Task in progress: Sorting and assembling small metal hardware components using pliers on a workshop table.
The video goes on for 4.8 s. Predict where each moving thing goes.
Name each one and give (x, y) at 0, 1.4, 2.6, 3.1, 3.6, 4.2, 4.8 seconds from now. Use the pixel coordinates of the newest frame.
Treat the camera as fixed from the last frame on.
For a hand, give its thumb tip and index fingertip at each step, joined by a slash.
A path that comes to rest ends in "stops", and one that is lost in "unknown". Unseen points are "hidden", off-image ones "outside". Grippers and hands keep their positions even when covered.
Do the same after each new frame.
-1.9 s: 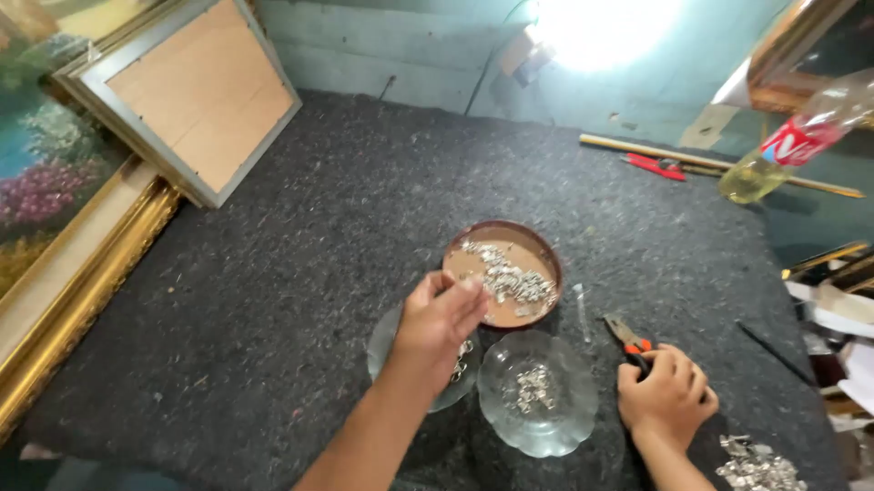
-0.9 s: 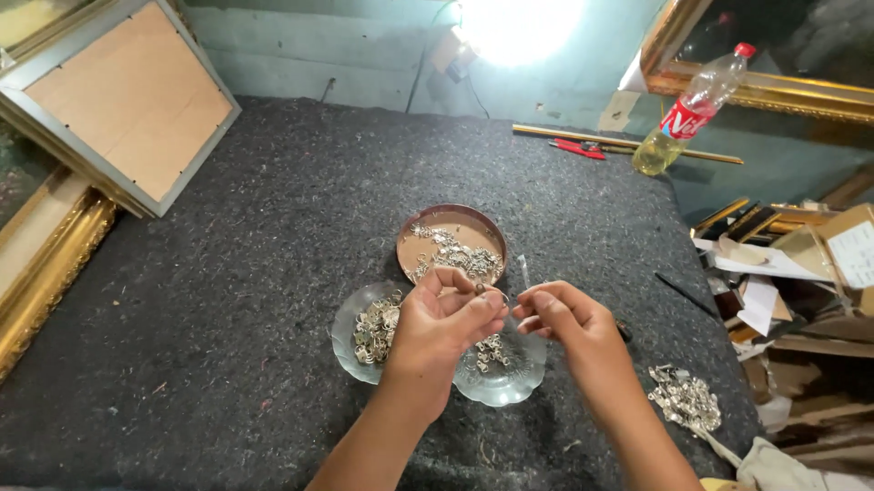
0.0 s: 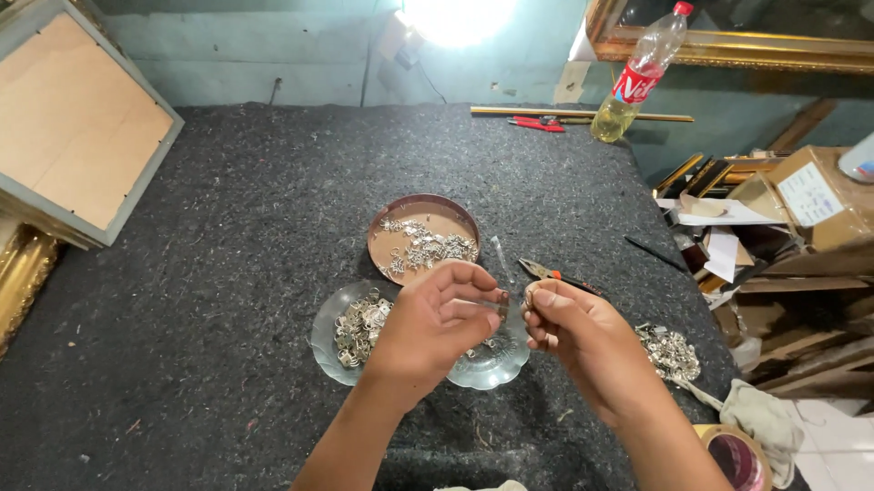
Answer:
small metal D-ring hanger: (516, 300) (519, 298) (491, 287) (507, 297) (516, 291) stops
left hand: (499, 319)/(495, 291) (500, 297)/(498, 272) (482, 286)/(450, 278) (498, 296)/(464, 275) (522, 304)/(486, 266) (511, 301)/(488, 265) (514, 303)/(515, 298)
right hand: (536, 293)/(530, 301) (535, 283)/(515, 294) (507, 317)/(497, 298) (518, 298)/(509, 308) (526, 287)/(528, 320) (532, 290)/(519, 298) (535, 282)/(525, 312)

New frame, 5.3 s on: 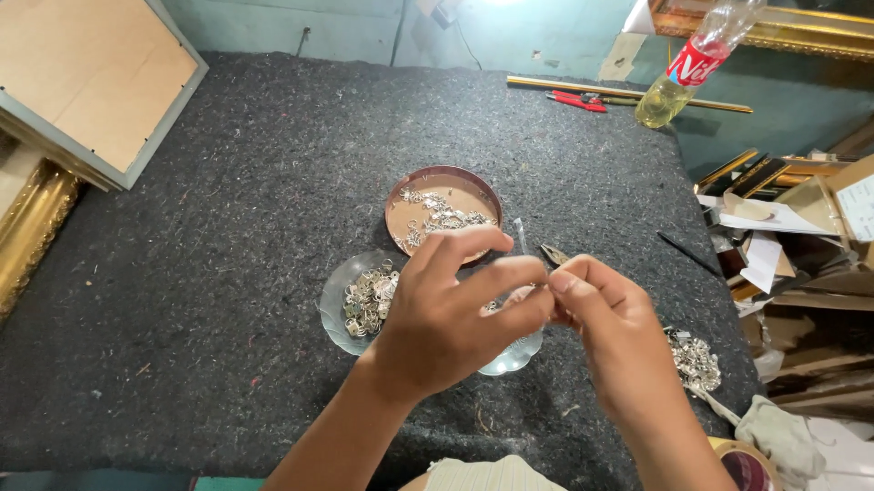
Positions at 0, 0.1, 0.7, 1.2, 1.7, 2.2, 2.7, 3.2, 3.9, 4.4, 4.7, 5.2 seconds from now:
left hand: (552, 287)/(545, 296) (551, 290)/(544, 294) (538, 286)/(553, 295) (538, 285)/(541, 292) (546, 280)/(548, 287) (550, 282)/(553, 273) (545, 279)/(544, 277) (538, 280)/(533, 286) (543, 285)/(546, 286) (554, 286)/(556, 278) (547, 277)/(545, 282) (539, 284)/(543, 283)
right hand: (558, 277)/(557, 309) (549, 279)/(531, 303) (561, 276)/(553, 306) (561, 272)/(555, 295) (570, 272)/(559, 279) (567, 273)/(558, 281) (565, 281)/(551, 280) (560, 288)/(542, 280) (562, 280)/(547, 292) (575, 275)/(566, 281) stops

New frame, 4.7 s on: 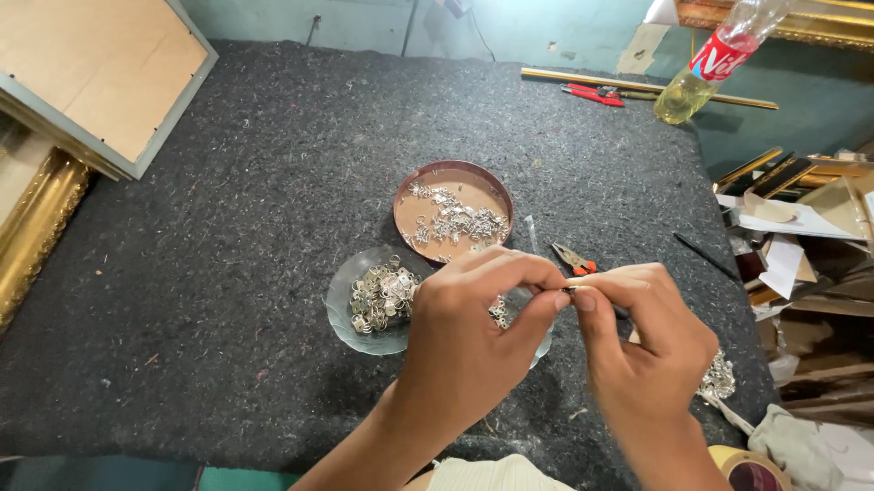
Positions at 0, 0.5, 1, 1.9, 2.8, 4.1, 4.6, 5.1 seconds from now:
pliers with orange and black handles: (586, 270) (586, 270) (585, 269) (590, 277) (551, 355) (585, 344) (602, 344) (571, 302)
small metal D-ring hanger: (568, 289) (565, 289) (541, 274) (515, 261) (490, 277) (475, 280) (468, 312) (461, 342)
left hand: (560, 289)/(558, 293) (551, 294)/(555, 295) (536, 287)/(533, 289) (505, 266)/(509, 264) (475, 268)/(483, 266) (465, 281)/(472, 287) (505, 291)/(504, 292) (444, 351)/(439, 342)
right hand: (587, 283)/(576, 290) (587, 292)/(576, 293) (582, 264)/(575, 260) (599, 273)/(589, 311) (561, 340)/(532, 394) (593, 340)/(557, 376) (615, 340)/(581, 372) (575, 326)/(579, 311)

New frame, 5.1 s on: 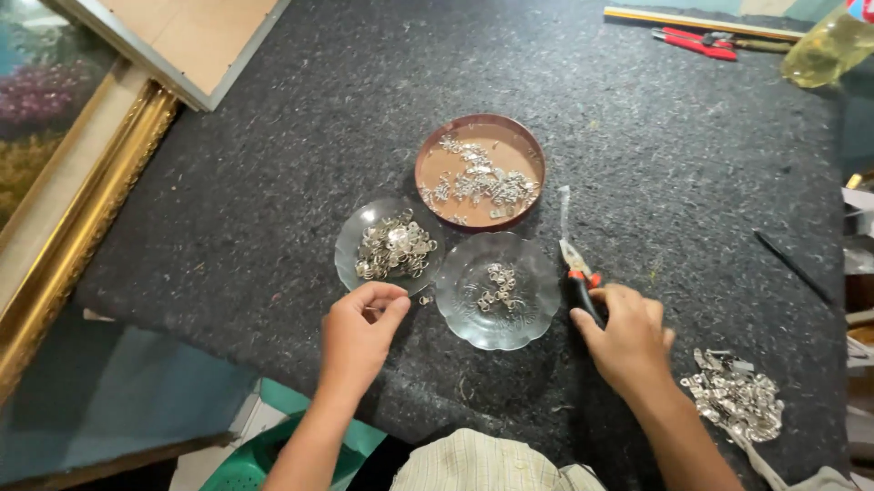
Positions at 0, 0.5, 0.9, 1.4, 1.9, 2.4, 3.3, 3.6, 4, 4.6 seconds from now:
small metal D-ring hanger: hidden hidden hidden hidden hidden hidden (517, 158) (505, 166) (505, 164) (502, 172)
left hand: (403, 304)/(403, 295) (419, 314)/(419, 308) (433, 275)/(437, 273) (371, 205)/(378, 198) (360, 186)/(368, 186) (410, 149)/(414, 147) (461, 128)/(458, 126) (460, 158)/(458, 155) (465, 168)/(454, 162) (468, 163)/(465, 172)
right hand: (576, 313)/(589, 298) (576, 300)/(588, 289) (566, 296)/(579, 286) (593, 270)/(595, 282) (495, 186)/(493, 186) (462, 171)/(461, 172) (521, 158)/(518, 162) (511, 167)/(508, 167) (505, 167)/(506, 158) (500, 175)/(504, 171)

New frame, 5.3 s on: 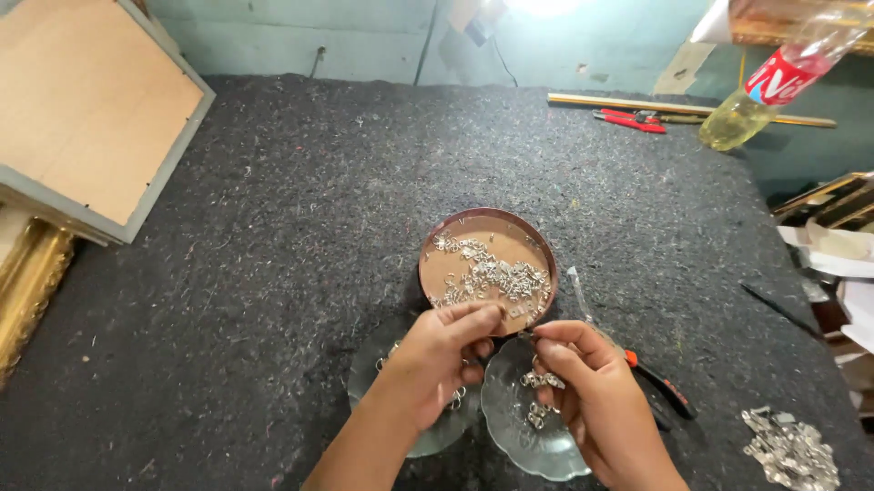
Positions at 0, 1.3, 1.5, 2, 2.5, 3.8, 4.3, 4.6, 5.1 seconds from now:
small metal D-ring hanger: (530, 337) outside outside (459, 470) outside outside outside outside outside
left hand: (499, 313)/(501, 320) outside outside (446, 468)/(447, 484) outside outside outside outside outside
right hand: (545, 345)/(540, 337) outside outside outside/(491, 470) outside outside outside outside outside

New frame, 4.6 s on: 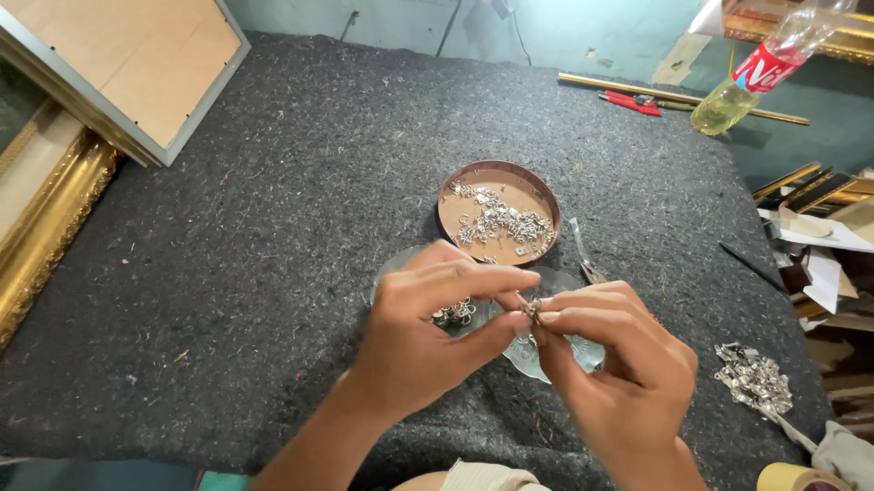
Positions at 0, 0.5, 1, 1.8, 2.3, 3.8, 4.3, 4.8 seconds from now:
pliers with orange and black handles: (612, 295) (612, 295) (612, 295) (612, 295) (612, 295) (612, 295) (614, 299) (648, 272)
small metal D-ring hanger: (533, 311) (521, 299) (523, 326) (531, 299) (532, 290) (536, 292) (482, 270) (477, 267)
left hand: (528, 310)/(533, 283) (513, 302)/(519, 291) (519, 311)/(502, 292) (516, 305)/(520, 319) (520, 293)/(528, 291) (531, 298)/(530, 297) (482, 277)/(481, 277) (468, 271)/(476, 262)
right hand: (536, 321)/(546, 323) (524, 311)/(537, 301) (534, 338)/(529, 331) (535, 310)/(542, 317) (542, 305)/(539, 289) (550, 296)/(550, 309) (624, 330)/(623, 308) (651, 298)/(644, 300)

